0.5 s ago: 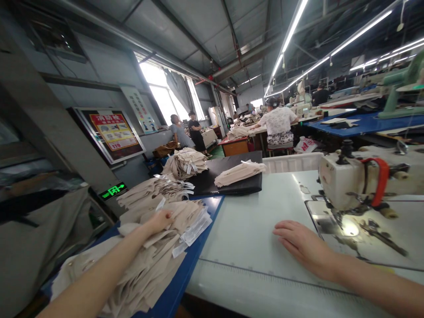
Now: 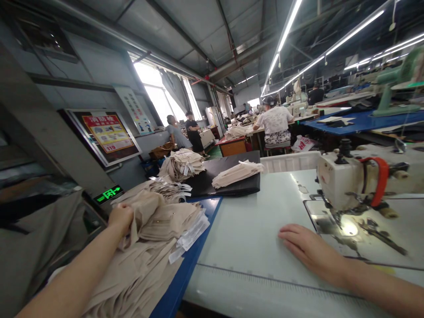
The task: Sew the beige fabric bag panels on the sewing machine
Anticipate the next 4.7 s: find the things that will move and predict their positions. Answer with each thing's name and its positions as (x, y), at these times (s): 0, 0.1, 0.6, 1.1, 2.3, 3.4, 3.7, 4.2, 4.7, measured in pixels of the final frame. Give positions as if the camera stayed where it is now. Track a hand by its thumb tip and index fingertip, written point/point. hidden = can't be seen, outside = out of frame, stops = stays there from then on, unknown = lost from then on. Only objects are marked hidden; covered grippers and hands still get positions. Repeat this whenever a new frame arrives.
beige zippered fabric panel: (142, 208) (142, 211) (134, 190) (236, 228) (273, 240) (289, 249) stops
left hand: (140, 206)/(133, 205) (126, 199)/(117, 209) (127, 177)/(121, 177) (255, 232)/(262, 227) (314, 253)/(310, 232) (203, 232)/(204, 233) (200, 229)/(203, 231) (198, 228)/(202, 226) (198, 225)/(201, 229)
right hand: (284, 240)/(276, 243) (284, 240)/(277, 243) (284, 242)/(277, 244) (272, 250)/(260, 245) (335, 256)/(331, 244) (338, 246)/(333, 252) stops

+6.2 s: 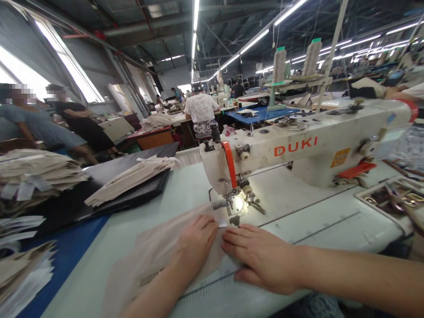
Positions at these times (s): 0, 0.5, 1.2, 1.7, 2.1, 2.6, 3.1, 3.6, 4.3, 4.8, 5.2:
beige zippered fabric panel: (162, 261) (168, 254) (176, 241) (176, 236) (174, 241) (168, 246) (173, 240) (177, 233) (176, 231) (178, 228) (154, 271)
white fabric label: (221, 224) (224, 227) (228, 225) (228, 225) (228, 228) (224, 222) (225, 214) hidden hidden hidden (207, 235)
left hand: (216, 225)/(220, 230) (214, 226)/(224, 231) (213, 226)/(226, 227) (216, 226)/(227, 228) (216, 228)/(228, 230) (220, 236)/(227, 229) (227, 231)/(231, 217) (227, 225)/(233, 212) (227, 224)/(233, 211) (227, 216)/(230, 205) (203, 255)/(205, 221)
right hand: (233, 282)/(220, 248) (235, 269)/(227, 253) (235, 264)/(230, 254) (235, 260)/(233, 256) (237, 252)/(234, 252) (232, 233)/(231, 232) (234, 219)/(235, 220) (235, 215)/(238, 216) (236, 214)/(237, 216) (236, 213)/(240, 217) (237, 219)/(236, 224)

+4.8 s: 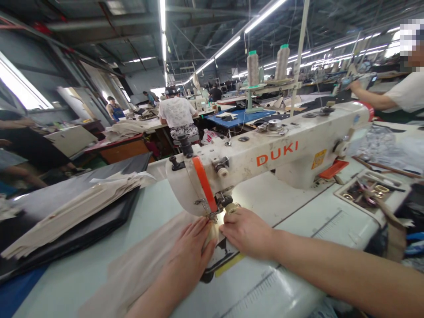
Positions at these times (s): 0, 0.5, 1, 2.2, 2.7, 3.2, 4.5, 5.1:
beige zippered fabric panel: (149, 267) outside outside (32, 232) (32, 232) (32, 232) hidden hidden
left hand: (212, 237)/(214, 223) (183, 302)/(182, 257) outside unknown
right hand: (222, 233)/(226, 236) (222, 242)/(223, 247) (222, 248)/(221, 256) (225, 251)/(221, 255) (225, 247)/(221, 253) (224, 249)/(221, 252) outside unknown

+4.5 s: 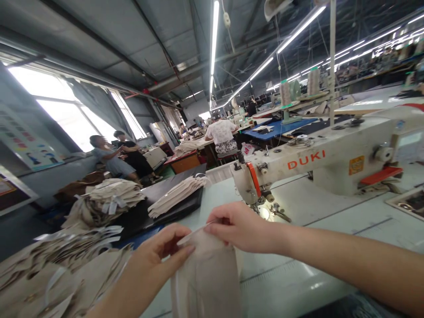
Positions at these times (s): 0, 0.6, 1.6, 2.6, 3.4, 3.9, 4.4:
beige zippered fabric panel: (205, 276) (197, 285) (203, 269) (209, 267) (224, 264) stops
white fabric label: hidden hidden hidden hidden hidden (130, 273) (172, 258)
left hand: (196, 246)/(195, 247) (181, 238)/(184, 242) (246, 276)/(257, 275) (260, 248)/(254, 229) (121, 290)/(128, 288) (119, 289)/(128, 282) unknown
right hand: (205, 231)/(211, 240) (194, 226)/(210, 240) (246, 244)/(237, 252) (266, 239)/(266, 246) (270, 239)/(264, 240) stops

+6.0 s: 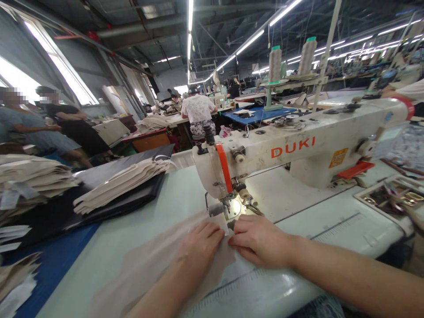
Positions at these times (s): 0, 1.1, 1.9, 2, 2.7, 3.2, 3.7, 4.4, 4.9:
beige zippered fabric panel: (162, 265) (165, 260) (167, 258) (169, 255) (172, 239) (174, 238) (172, 236) (152, 282) (113, 212)
white fabric label: (225, 232) (225, 235) (195, 235) (196, 232) (200, 219) (201, 218) (200, 215) (184, 247) (145, 188)
left hand: (217, 235)/(225, 240) (215, 236)/(226, 238) (220, 245)/(226, 230) (221, 241)/(227, 227) (225, 226)/(231, 215) (226, 226)/(231, 214) (224, 222)/(229, 211) (209, 260)/(218, 232) unknown
right hand: (236, 247)/(235, 250) (237, 247)/(237, 250) (233, 232)/(235, 234) (233, 229)/(236, 232) (233, 219)/(236, 222) (233, 218)/(236, 221) (233, 218)/(236, 222) (236, 224)/(236, 228) (236, 231)/(231, 237)

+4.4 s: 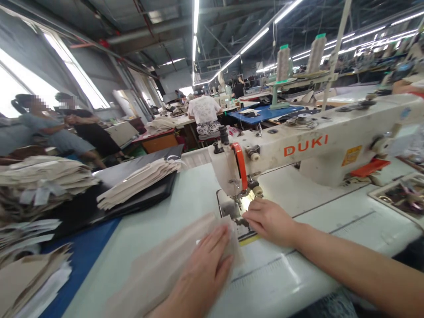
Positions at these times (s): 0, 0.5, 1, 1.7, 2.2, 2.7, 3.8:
beige zippered fabric panel: (174, 272) (135, 207) (109, 164) (134, 182) stops
white fabric label: (200, 241) (161, 187) (135, 149) hidden hidden hidden hidden
right hand: (248, 221)/(248, 225) (248, 227)/(243, 233) stops

